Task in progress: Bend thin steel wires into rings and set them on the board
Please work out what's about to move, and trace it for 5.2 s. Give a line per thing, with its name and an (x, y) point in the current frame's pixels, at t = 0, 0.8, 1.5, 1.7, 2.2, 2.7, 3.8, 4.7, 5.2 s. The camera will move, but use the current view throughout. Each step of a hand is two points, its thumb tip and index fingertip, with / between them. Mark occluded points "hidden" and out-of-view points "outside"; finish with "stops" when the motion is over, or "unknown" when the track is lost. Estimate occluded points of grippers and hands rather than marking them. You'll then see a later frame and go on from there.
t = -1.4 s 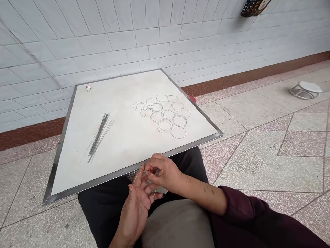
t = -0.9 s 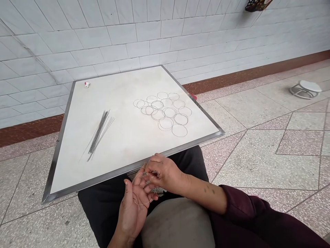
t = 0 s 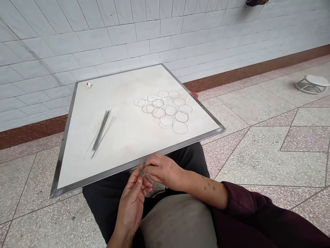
thin steel wire ring: (150, 185) (151, 179) (154, 180) (154, 181) (159, 184) (164, 190) (159, 181) (158, 178) (153, 174)
left hand: (141, 177)/(143, 167) (142, 179)/(143, 168) (143, 178)/(142, 168) (142, 178)/(143, 168) (148, 179)/(152, 185) (154, 185)/(156, 185) (150, 179)/(153, 182) (148, 176)/(149, 179) (143, 177)/(143, 175)
right hand: (147, 174)/(149, 178) (149, 169)/(144, 165) (147, 173)/(145, 173) (147, 174)/(145, 174) (149, 177)/(148, 179) (151, 182)/(150, 183) (151, 176)/(150, 177) (152, 186)/(143, 167) (157, 200)/(142, 157)

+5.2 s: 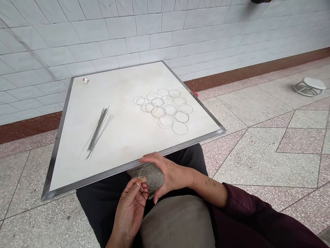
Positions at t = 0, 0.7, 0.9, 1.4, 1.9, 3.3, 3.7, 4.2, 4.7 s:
left hand: (141, 181)/(141, 179) (142, 185)/(140, 182) (142, 186)/(141, 186) (141, 186)/(140, 185) (142, 186)/(139, 183) (144, 188)/(141, 187) (143, 184)/(139, 182) (144, 184)/(143, 185) (145, 185)/(144, 186)
right hand: (155, 206)/(141, 160) (156, 204)/(142, 166) (156, 206)/(140, 170) (158, 212)/(143, 162) (154, 212)/(142, 163) (160, 214)/(148, 159) (160, 208)/(149, 151) (155, 204)/(149, 155) (155, 204)/(149, 155)

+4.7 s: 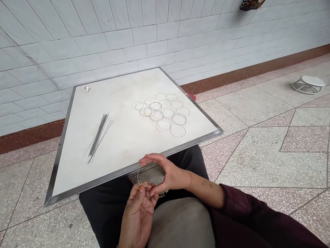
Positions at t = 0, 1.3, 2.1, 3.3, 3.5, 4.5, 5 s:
thin steel wire ring: (151, 176) (143, 170) (138, 170) (145, 173) (148, 174) (148, 174) (148, 179)
left hand: (143, 186)/(142, 187) (139, 181)/(136, 181) (134, 180)/(132, 180) (136, 181)/(134, 181) (139, 181)/(137, 181) (137, 180)/(140, 175) (140, 182)/(139, 171)
right hand: (153, 205)/(146, 157) (145, 184)/(145, 184) (143, 183)/(143, 178) (148, 166)/(145, 162) (149, 162)/(145, 160) (152, 161)/(146, 159) (150, 164)/(146, 161)

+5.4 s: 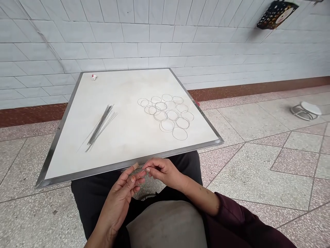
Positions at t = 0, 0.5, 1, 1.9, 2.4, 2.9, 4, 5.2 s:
thin steel wire ring: (145, 183) (148, 183) (150, 186) (153, 189) (152, 190) (157, 189) (158, 184) (154, 176)
left hand: (136, 175)/(137, 166) (139, 177)/(142, 174) (140, 178)/(145, 175) (144, 180)/(148, 182) (144, 180)/(148, 182) (148, 180)/(149, 183) (149, 179)/(148, 179) (144, 175)/(142, 178)
right hand: (147, 170)/(143, 171) (146, 170)/(145, 170) (145, 173)/(145, 174) (148, 178)/(148, 178) (147, 177)/(146, 178) (150, 179)/(148, 180) (152, 172)/(147, 171) (149, 165)/(146, 164)

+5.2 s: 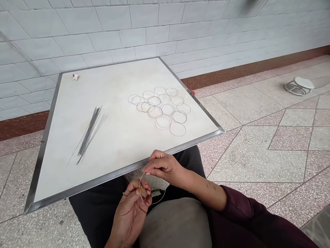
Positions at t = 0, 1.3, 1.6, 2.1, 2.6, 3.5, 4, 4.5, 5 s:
thin steel wire ring: (153, 187) (139, 184) (135, 180) (137, 175) (134, 173) (138, 168) (137, 165) (137, 167) (133, 171)
left hand: (142, 188)/(140, 192) (129, 191)/(125, 193) (127, 190)/(124, 193) (129, 187)/(128, 191) (132, 186)/(129, 189) (134, 183)/(133, 186) (131, 180)/(131, 182) (131, 178)/(131, 180) (126, 183)/(124, 185)
right hand: (146, 175)/(143, 173) (152, 178)/(144, 166) (139, 205)/(136, 196) (141, 193)/(137, 193) (142, 184)/(144, 185) (140, 182)/(143, 182) (140, 183)/(142, 182) (142, 184)/(144, 180) (142, 181)/(145, 180)

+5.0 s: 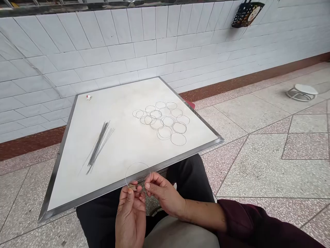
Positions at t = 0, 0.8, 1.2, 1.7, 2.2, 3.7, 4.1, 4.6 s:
thin steel wire ring: (138, 177) (144, 185) (154, 198) (157, 207) (158, 214) (156, 206) (152, 199) (152, 190)
left hand: (132, 187)/(130, 190) (136, 193)/(137, 194) (144, 203)/(149, 206) (144, 201)/(150, 206) (145, 204)/(150, 211) (143, 202)/(143, 202) (139, 201)/(141, 203) (138, 199)/(140, 193)
right hand: (146, 185)/(149, 186) (151, 176)/(148, 171) (144, 202)/(140, 198) (148, 205)/(147, 201) (149, 201)/(149, 202) (152, 187)/(151, 192) (154, 181)/(153, 185) (155, 176)/(155, 176)

